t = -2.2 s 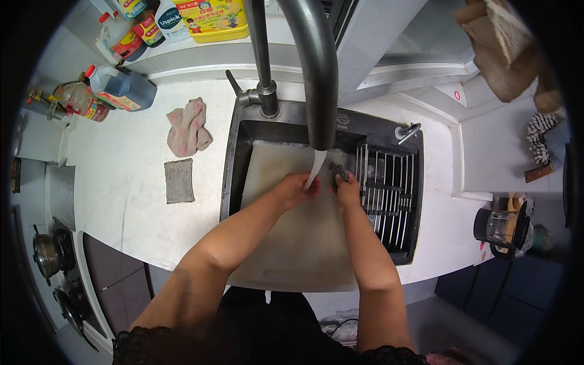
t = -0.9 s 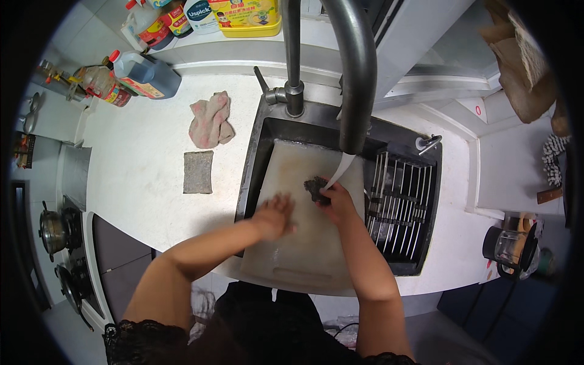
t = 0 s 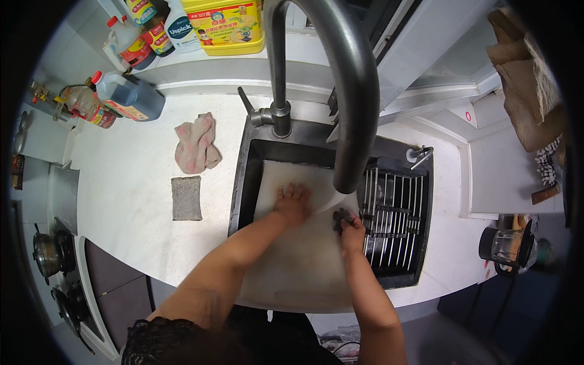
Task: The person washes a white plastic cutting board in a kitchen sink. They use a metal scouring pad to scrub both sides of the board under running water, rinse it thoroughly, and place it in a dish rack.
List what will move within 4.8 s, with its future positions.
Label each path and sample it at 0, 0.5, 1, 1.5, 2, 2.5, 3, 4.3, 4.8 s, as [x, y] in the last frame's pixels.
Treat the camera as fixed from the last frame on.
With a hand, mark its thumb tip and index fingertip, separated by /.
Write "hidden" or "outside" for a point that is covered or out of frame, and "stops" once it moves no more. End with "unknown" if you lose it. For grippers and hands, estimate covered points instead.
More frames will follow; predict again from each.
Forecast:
metal scouring pad: [341, 220] [344, 227] [343, 217] [342, 223] [345, 230] [342, 227] [348, 225] [304, 225] [287, 191]
left hand: [314, 214]/[308, 194] [296, 194]/[288, 176] [292, 203]/[280, 184] [303, 212]/[289, 191] [329, 236]/[337, 218] [306, 263]/[312, 237] [334, 241]/[331, 220] [289, 188]/[278, 162] [284, 276]/[285, 260]
right hand: [342, 220]/[345, 212] [346, 228]/[349, 218] [342, 218]/[346, 209] [343, 226]/[346, 218] [345, 228]/[347, 221] [344, 226]/[347, 219] [349, 224]/[351, 216] [309, 228]/[309, 217] [288, 198]/[286, 191]

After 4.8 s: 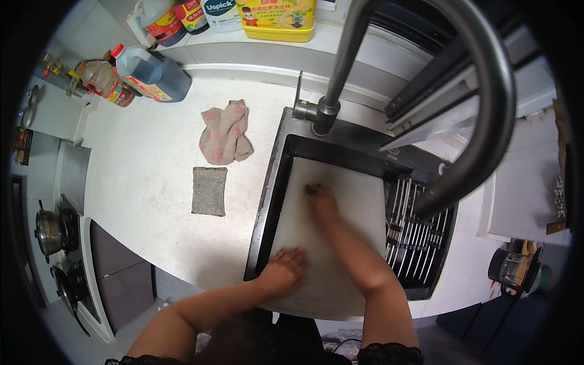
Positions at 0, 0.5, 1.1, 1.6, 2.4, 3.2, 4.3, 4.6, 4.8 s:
metal scouring pad: [312, 190] [333, 182] [323, 186] [327, 181] [322, 192] [314, 182] [309, 209] [318, 205] [330, 195]
right hand: [313, 197]/[311, 191] [326, 183]/[324, 182] [319, 192]/[317, 190] [322, 185]/[317, 182] [324, 196]/[320, 195] [316, 183]/[313, 182] [318, 204]/[313, 206] [323, 208]/[315, 207] [327, 204]/[319, 201]

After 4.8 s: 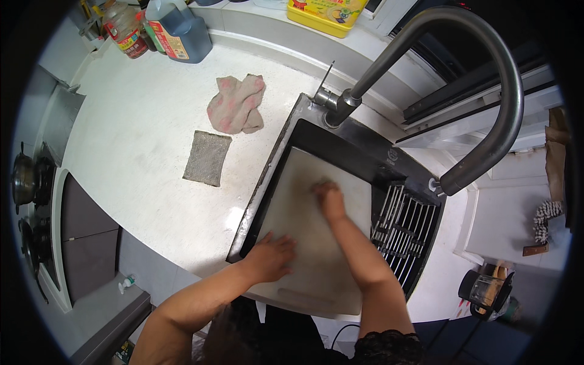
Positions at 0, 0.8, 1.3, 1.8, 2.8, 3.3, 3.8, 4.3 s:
metal scouring pad: [320, 189] [311, 173] [291, 200] [320, 187] [292, 193] [297, 173] [300, 166] [295, 176]
right hand: [316, 197]/[309, 193] [306, 178]/[302, 174] [298, 196]/[292, 194] [312, 196]/[308, 194] [291, 191]/[290, 189] [292, 176]/[292, 176] [294, 169]/[294, 169] [292, 179]/[294, 179]

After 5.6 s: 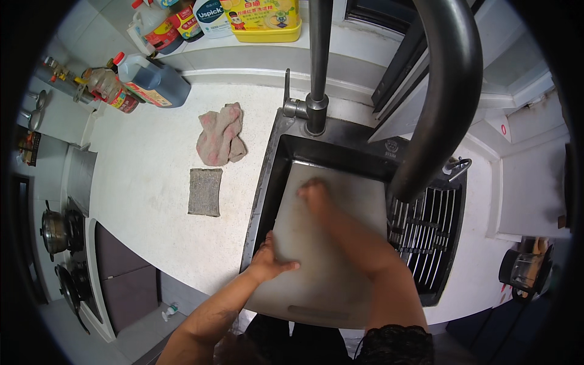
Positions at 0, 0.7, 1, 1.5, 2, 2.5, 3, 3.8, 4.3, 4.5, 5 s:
white plastic cutting board: [327, 243] [327, 243] [327, 243] [327, 243] [326, 246] [326, 246] [324, 262] [338, 242] [340, 234] stops
metal scouring pad: [305, 192] [293, 178] [302, 167] [338, 195] [327, 220] [336, 231] [361, 238] [355, 235] [323, 216] [317, 212] [300, 214]
left hand: [297, 268]/[267, 231] [298, 268]/[268, 232] [300, 269]/[269, 234] [301, 268]/[272, 230] [293, 255]/[274, 237] [288, 249]/[296, 247] [275, 286]/[285, 267] [284, 269]/[291, 252] [292, 227]/[272, 219] stops
right hand: [300, 194]/[300, 194] [291, 180]/[291, 179] [296, 168]/[298, 168] [334, 199]/[332, 198] [330, 221]/[328, 217] [338, 231]/[337, 226] [360, 235]/[359, 231] [359, 236]/[359, 230] [327, 218]/[327, 213] [321, 212]/[321, 209] [305, 209]/[302, 204]

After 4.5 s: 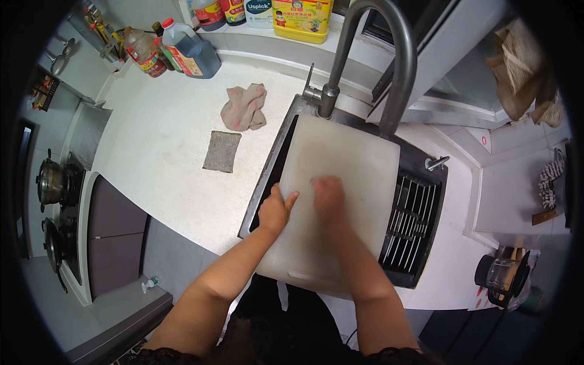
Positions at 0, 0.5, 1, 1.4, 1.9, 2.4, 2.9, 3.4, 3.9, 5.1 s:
metal scouring pad: [316, 182] [301, 182] [313, 159] [336, 163] [376, 171] [350, 188] [327, 219] [356, 201] [357, 197] [351, 208]
left hand: [297, 194]/[276, 184] [296, 195]/[276, 187] [296, 196]/[276, 188] [299, 202]/[281, 194] [299, 200]/[280, 192] [299, 200]/[280, 192] [299, 199]/[280, 192] [298, 198]/[281, 187] [290, 207]/[292, 186] [289, 211]/[295, 189]
right hand: [319, 183]/[320, 181] [307, 178]/[304, 174] [316, 166]/[313, 159] [340, 165]/[341, 162] [372, 176]/[371, 173] [355, 190]/[355, 190] [337, 217]/[337, 216] [352, 205]/[354, 201] [351, 201]/[350, 199] [350, 212]/[350, 209]

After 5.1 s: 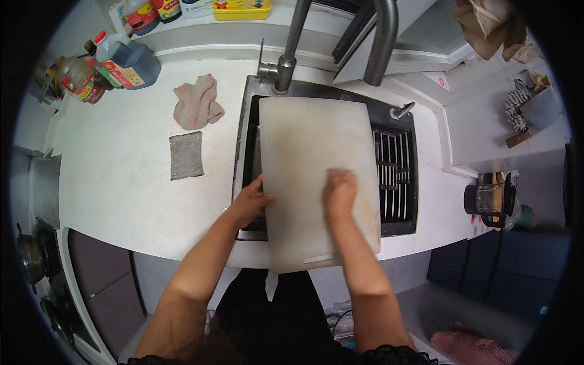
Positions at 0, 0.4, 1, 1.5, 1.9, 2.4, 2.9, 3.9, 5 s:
metal scouring pad: [331, 174] [344, 175] [308, 222] [344, 225] [366, 227] [368, 209] [374, 222] [366, 231] [358, 211]
left hand: [272, 196]/[270, 172] [270, 197]/[268, 172] [269, 197]/[266, 173] [268, 197]/[265, 172] [265, 194]/[259, 173] [257, 187]/[248, 188] [254, 185]/[244, 185] [256, 187]/[247, 185] [260, 187]/[249, 187]
right hand: [331, 179]/[330, 176] [343, 181]/[342, 179] [312, 221]/[311, 219] [348, 229]/[343, 221] [372, 229]/[365, 223] [371, 216]/[367, 210] [376, 230]/[375, 226] [371, 233]/[367, 230] [362, 215]/[358, 211]

